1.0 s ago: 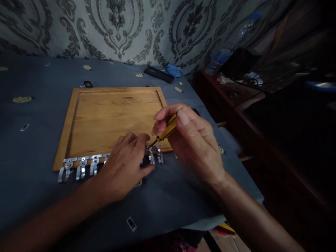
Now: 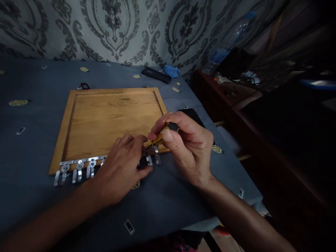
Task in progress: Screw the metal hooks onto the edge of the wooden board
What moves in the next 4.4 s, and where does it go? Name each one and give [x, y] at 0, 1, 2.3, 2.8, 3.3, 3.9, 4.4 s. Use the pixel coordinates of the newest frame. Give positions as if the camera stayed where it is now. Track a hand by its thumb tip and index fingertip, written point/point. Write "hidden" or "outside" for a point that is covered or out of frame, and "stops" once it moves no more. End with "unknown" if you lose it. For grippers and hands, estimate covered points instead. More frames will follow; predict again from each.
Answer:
yellow and black screwdriver: [162, 134] [186, 131] [194, 120] [197, 121] [207, 124] [208, 126] [200, 132]
left hand: [148, 163]/[149, 146] [147, 164]/[148, 148] outside [142, 170]/[139, 150] [158, 166]/[164, 142] [155, 162]/[161, 138] [155, 161]/[158, 137]
right hand: [157, 127]/[153, 132] [207, 116]/[184, 118] [228, 96]/[202, 109] [232, 97]/[202, 108] [233, 101]/[207, 110] [235, 105]/[208, 113] [219, 113]/[196, 121]

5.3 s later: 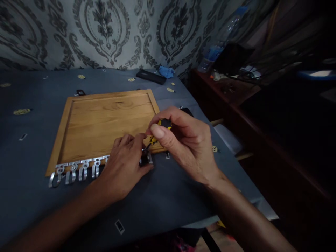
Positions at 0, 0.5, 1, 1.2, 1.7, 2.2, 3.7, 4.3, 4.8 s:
right hand: [148, 127]/[150, 132] [146, 133]/[156, 135] [151, 130]/[141, 120] [145, 130]/[153, 128] [148, 131]/[158, 127] [147, 136]/[158, 129] [156, 137]/[154, 124] [153, 134]/[165, 126] [155, 134]/[164, 129]

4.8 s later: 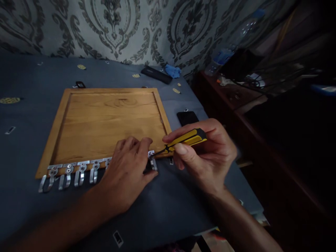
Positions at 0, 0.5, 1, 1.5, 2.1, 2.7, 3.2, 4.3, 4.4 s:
yellow and black screwdriver: [181, 141] [189, 142] [183, 145] [177, 147] [178, 148] [182, 149] [184, 140] [167, 139] [168, 140]
right hand: [171, 144]/[181, 139] [184, 140]/[191, 137] [173, 148]/[181, 141] [172, 153]/[170, 140] [165, 153]/[180, 147] [171, 153]/[179, 149] [179, 137]/[182, 137] [154, 147]/[163, 145] [152, 148]/[167, 146]

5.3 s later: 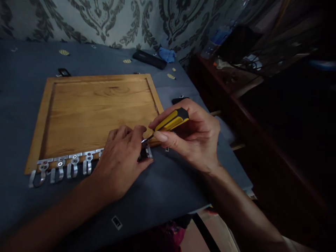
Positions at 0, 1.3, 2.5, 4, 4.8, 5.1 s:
yellow and black screwdriver: [167, 122] [173, 126] [177, 121] [165, 126] [177, 123] [171, 124]
right hand: [150, 133]/[155, 122] [153, 138]/[169, 127] [177, 115]/[173, 112] [155, 130]/[160, 126] [174, 121]/[175, 117] [167, 123]/[169, 120]

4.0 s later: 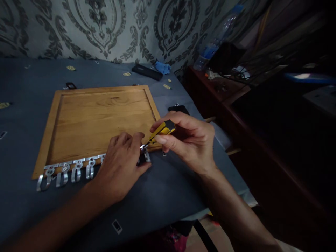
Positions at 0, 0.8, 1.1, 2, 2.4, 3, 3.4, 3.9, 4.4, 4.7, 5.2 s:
yellow and black screwdriver: [159, 132] [169, 130] [165, 131] [162, 133] [163, 131] [163, 133] [176, 125] [165, 128] [159, 132] [158, 131] [171, 126]
right hand: [151, 136]/[155, 132] [167, 128]/[167, 125] [161, 130]/[162, 128] [147, 139]/[161, 137] [155, 134]/[151, 121] [150, 137]/[160, 136] [176, 126]/[171, 118] [164, 129]/[163, 124] [158, 134]/[151, 129] [155, 134]/[150, 128] [172, 127]/[164, 118]

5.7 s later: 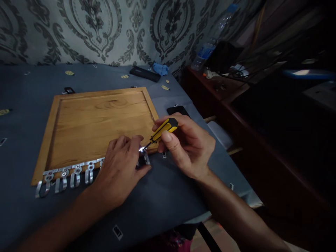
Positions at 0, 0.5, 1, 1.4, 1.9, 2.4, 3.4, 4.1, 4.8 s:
yellow and black screwdriver: [162, 132] [156, 134] [162, 132] [166, 131] [161, 134] [158, 138] [159, 138] [160, 140] [162, 133]
right hand: [160, 133]/[155, 125] [151, 139]/[151, 134] [158, 135]/[157, 129] [165, 130]/[163, 124] [159, 136]/[156, 130] [150, 144]/[155, 139] [151, 147]/[149, 133] [146, 148]/[155, 142] [154, 136]/[155, 134]

